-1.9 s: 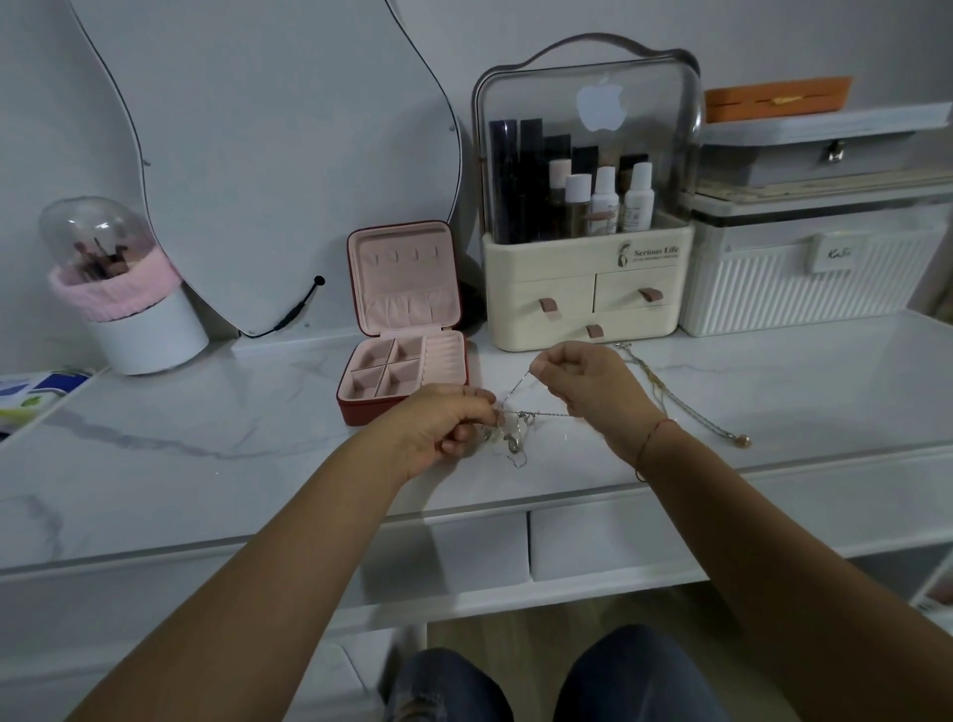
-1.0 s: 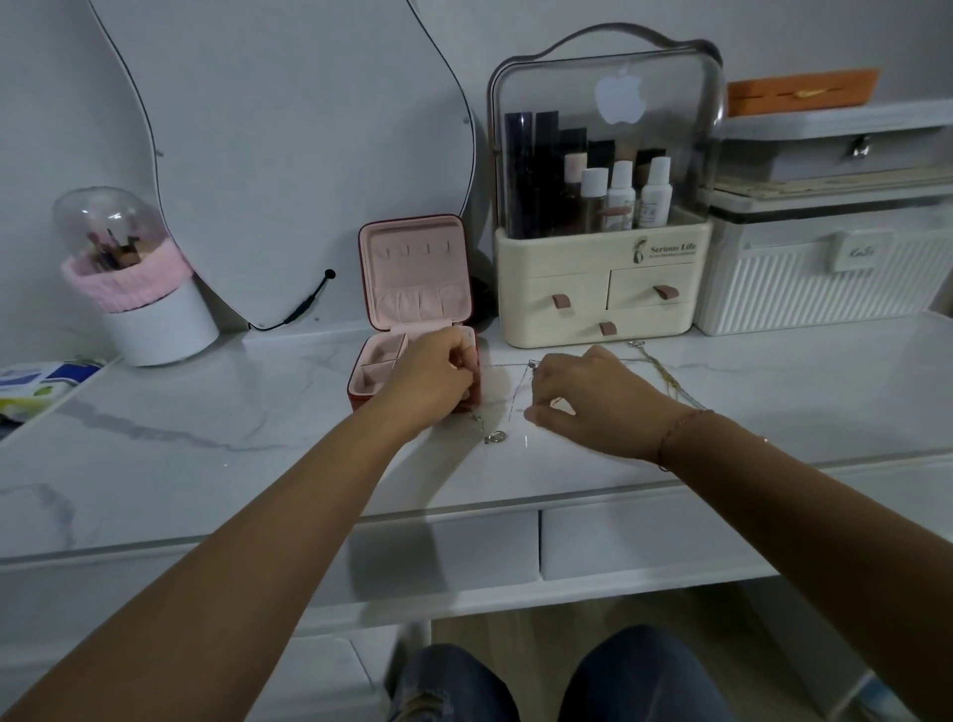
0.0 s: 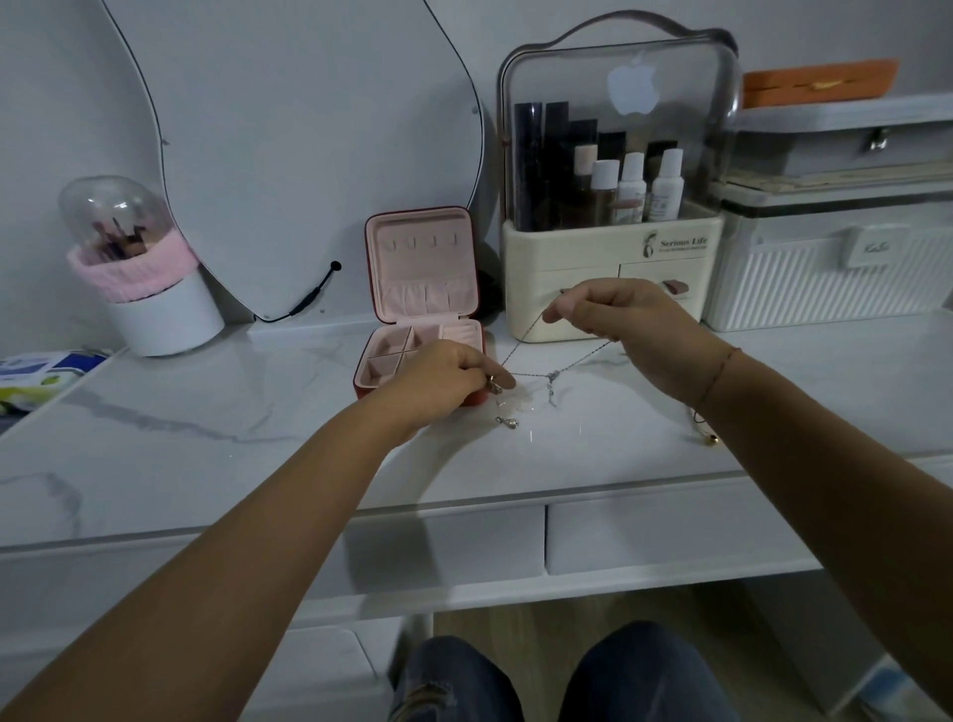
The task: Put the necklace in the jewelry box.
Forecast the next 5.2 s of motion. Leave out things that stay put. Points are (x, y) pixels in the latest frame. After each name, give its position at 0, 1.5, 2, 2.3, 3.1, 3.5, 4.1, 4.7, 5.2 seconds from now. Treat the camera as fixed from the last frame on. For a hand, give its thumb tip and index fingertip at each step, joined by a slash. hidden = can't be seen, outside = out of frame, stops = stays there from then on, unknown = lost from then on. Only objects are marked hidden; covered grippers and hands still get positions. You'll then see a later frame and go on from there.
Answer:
tangled thin silver necklaces with pendants: (529, 377) (523, 367) (524, 363) (515, 379) (525, 397) (514, 396) (520, 409) stops
left hand: (473, 377)/(513, 383) (455, 320)/(461, 337) (475, 328)/(484, 353) (493, 361)/(494, 361) (517, 362)/(525, 369) (507, 366)/(519, 381) (521, 372)/(531, 380) (524, 369)/(534, 379) (529, 375)/(537, 390)
right hand: (557, 307)/(549, 318) (538, 358)/(541, 364) (535, 351)/(547, 363) (531, 342)/(550, 353) (523, 348)/(534, 363) (555, 357)/(558, 370) (528, 380)/(524, 374) (533, 383)/(534, 385) (537, 382)/(533, 379)

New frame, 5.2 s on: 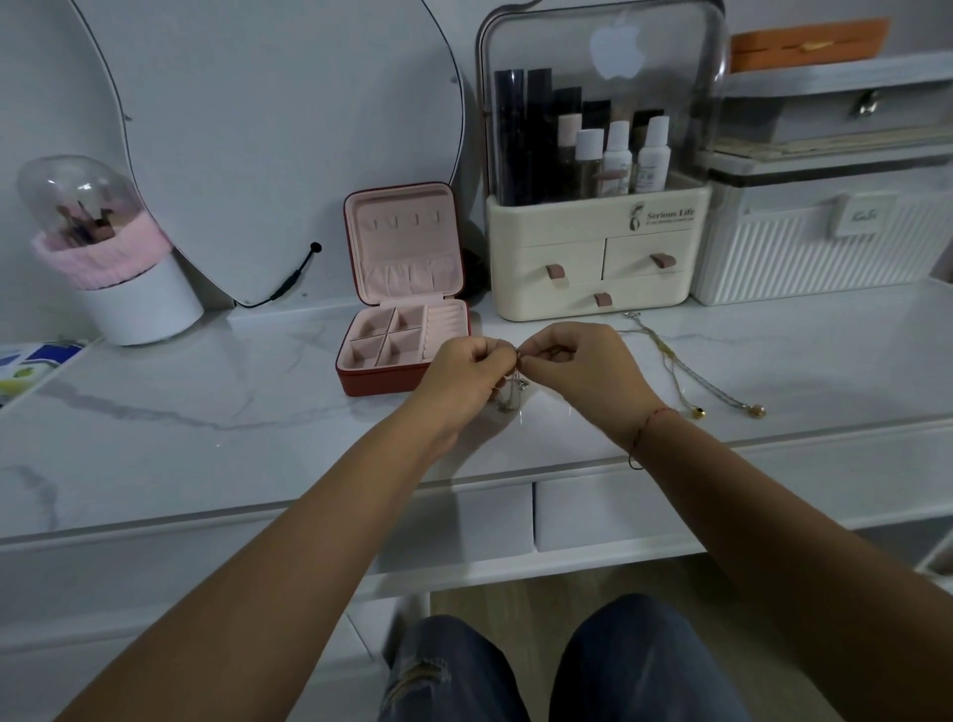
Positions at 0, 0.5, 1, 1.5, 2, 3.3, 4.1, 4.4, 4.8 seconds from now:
tangled thin silver necklaces with pendants: (512, 387) (512, 379) (524, 360) (531, 366) (552, 363) (517, 376) (534, 376) (539, 371) (537, 363)
left hand: (514, 353)/(522, 368) (488, 345)/(505, 358) (493, 354)/(497, 358) (456, 337)/(456, 340) (518, 320)/(528, 326) (503, 295)/(503, 292) (520, 324)/(525, 306) (496, 312)/(502, 320) (455, 301)/(483, 317)
right hand: (522, 360)/(518, 357) (533, 358)/(535, 359) (552, 322)/(557, 326) (551, 303)/(565, 303) (507, 286)/(506, 290) (514, 306)/(505, 310) (503, 292)/(522, 312) (520, 274)/(543, 295) (531, 299)/(541, 310)

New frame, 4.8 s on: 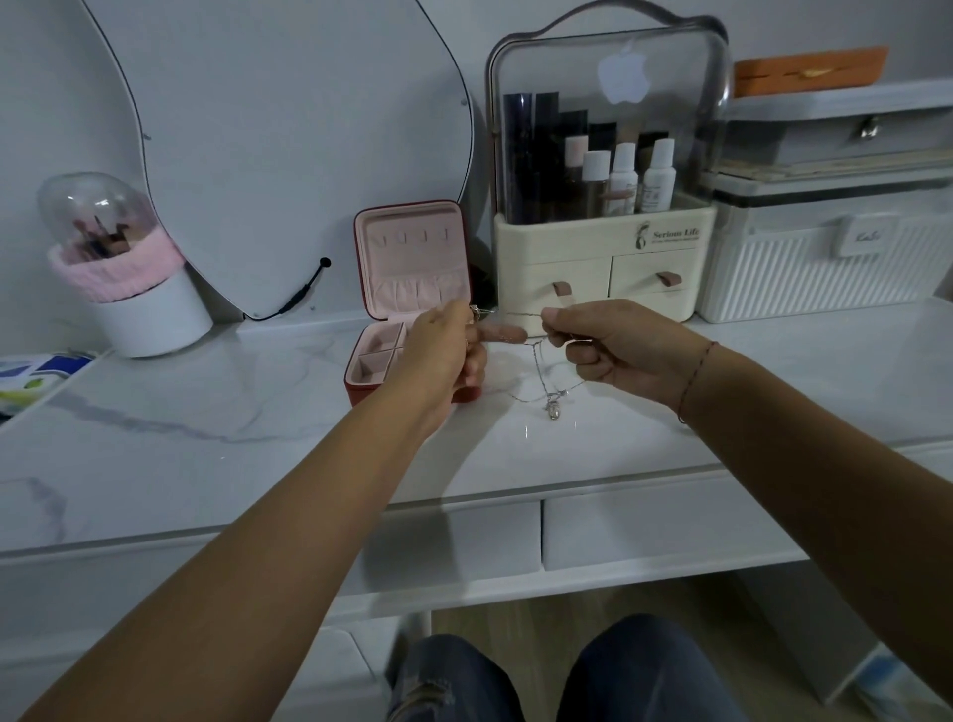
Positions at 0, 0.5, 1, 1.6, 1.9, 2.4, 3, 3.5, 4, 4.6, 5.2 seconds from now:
tangled thin silver necklaces with pendants: (545, 380) (553, 389) (569, 398) (540, 394) (540, 396) (549, 400) (542, 398) (518, 409) (517, 411) (540, 391) (542, 408)
left hand: (464, 317)/(491, 333) (479, 339)/(484, 333) (540, 367)/(530, 360) (524, 388)/(520, 378) (531, 402)/(527, 402) (530, 344)/(524, 366) (486, 328)/(502, 314) (451, 382)/(465, 373) (515, 391)/(531, 382) (541, 403)/(540, 388) (527, 395)/(530, 372)
right hand: (539, 316)/(550, 327) (546, 296)/(549, 308) (539, 312)/(543, 326) (554, 306)/(556, 320) (564, 315)/(566, 327) (569, 346)/(572, 356) (557, 372)/(555, 386) (547, 364)/(539, 367) (520, 409)/(527, 403) (541, 350)/(530, 371) (568, 345)/(554, 368)

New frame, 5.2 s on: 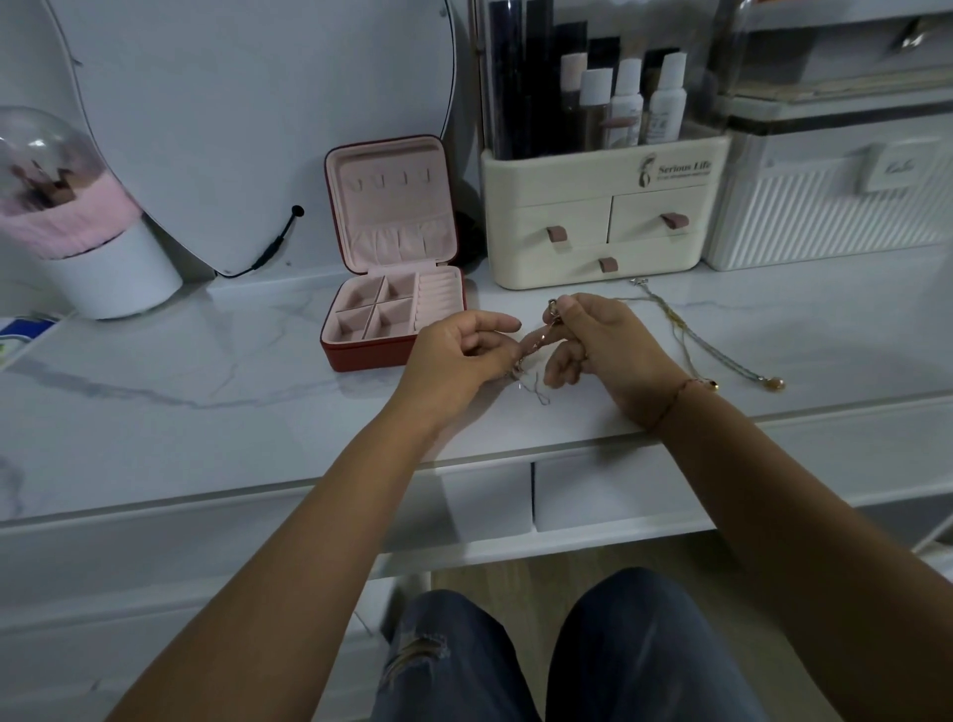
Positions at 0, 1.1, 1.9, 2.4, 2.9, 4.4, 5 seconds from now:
tangled thin silver necklaces with pendants: (533, 365) (532, 369) (536, 366) (523, 365) (523, 366) (539, 358) (526, 326)
left hand: (517, 351)/(519, 326) (531, 354)/(542, 341) (538, 349)/(548, 343) (512, 337)/(520, 336) (516, 333)/(523, 334) (529, 340)/(531, 338) (479, 316)/(478, 320)
right hand: (561, 295)/(545, 321) (560, 295)/(550, 319) (551, 300)/(542, 320) (534, 315)/(541, 316) (524, 336)/(524, 334) (537, 331)/(538, 333) (549, 324)/(551, 327)

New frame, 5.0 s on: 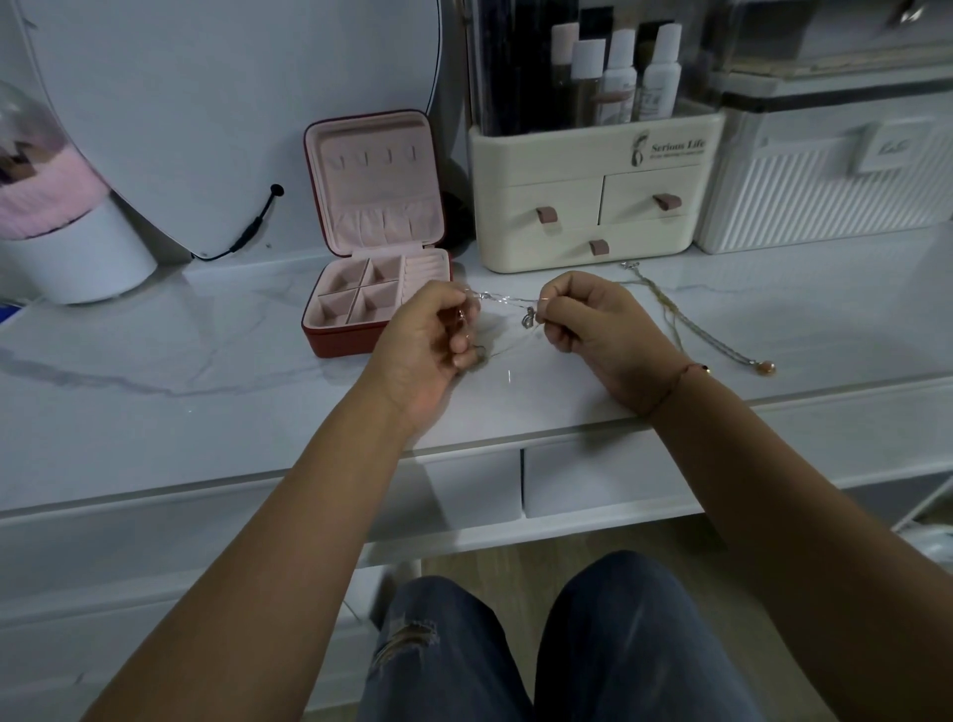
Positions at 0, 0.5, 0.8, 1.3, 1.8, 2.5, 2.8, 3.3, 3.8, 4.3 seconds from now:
tangled thin silver necklaces with pendants: (515, 310) (521, 327) (522, 337) (503, 359) (507, 357) (506, 361) (506, 359) (510, 346) (499, 327) (500, 327)
left hand: (467, 299)/(466, 304) (507, 316)/(511, 317) (511, 313)/(521, 322) (503, 310)/(509, 309) (520, 309)/(519, 297) (520, 317)/(521, 320) (511, 314)/(513, 318) (477, 284)/(477, 310) (459, 273)/(465, 299) (449, 313)/(461, 318)
right hand: (539, 308)/(541, 311) (560, 280)/(565, 282) (566, 275)/(569, 281) (510, 318)/(519, 320) (526, 312)/(520, 311) (526, 311)/(527, 311) (521, 317)/(526, 318) (559, 307)/(546, 314) (583, 275)/(571, 286) (565, 257)/(568, 278)

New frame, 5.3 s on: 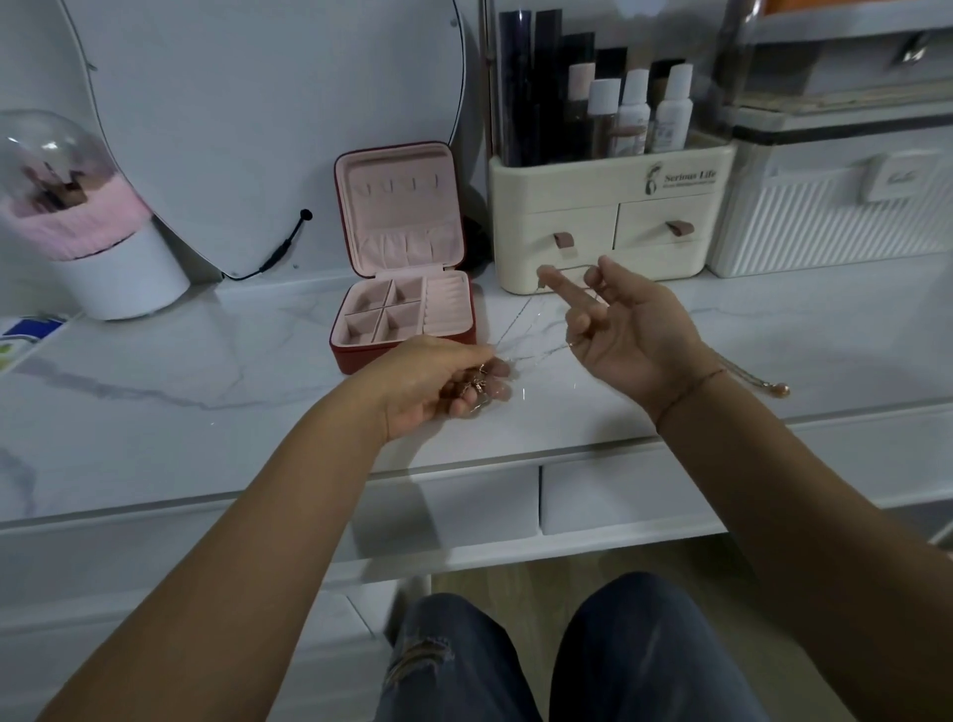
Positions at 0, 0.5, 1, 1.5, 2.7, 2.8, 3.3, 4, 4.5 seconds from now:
tangled thin silver necklaces with pendants: (514, 345) (516, 346) (517, 341) (523, 347) (509, 338) (500, 338) (507, 350) (475, 393) (473, 396)
left hand: (495, 352)/(508, 374) (470, 363)/(471, 339) (484, 399)/(504, 362) (488, 387)/(504, 366) (408, 287)/(423, 268) (408, 289)/(425, 265) (352, 303)/(372, 280) (362, 376)/(361, 353) (482, 407)/(487, 390)
right hand: (591, 260)/(592, 281) (572, 279)/(568, 278) (557, 255)/(544, 260) (581, 232)/(556, 230) (572, 320)/(567, 328) (586, 297)/(579, 306) (603, 297)/(603, 308) (556, 330)/(565, 344) (482, 438)/(474, 413)

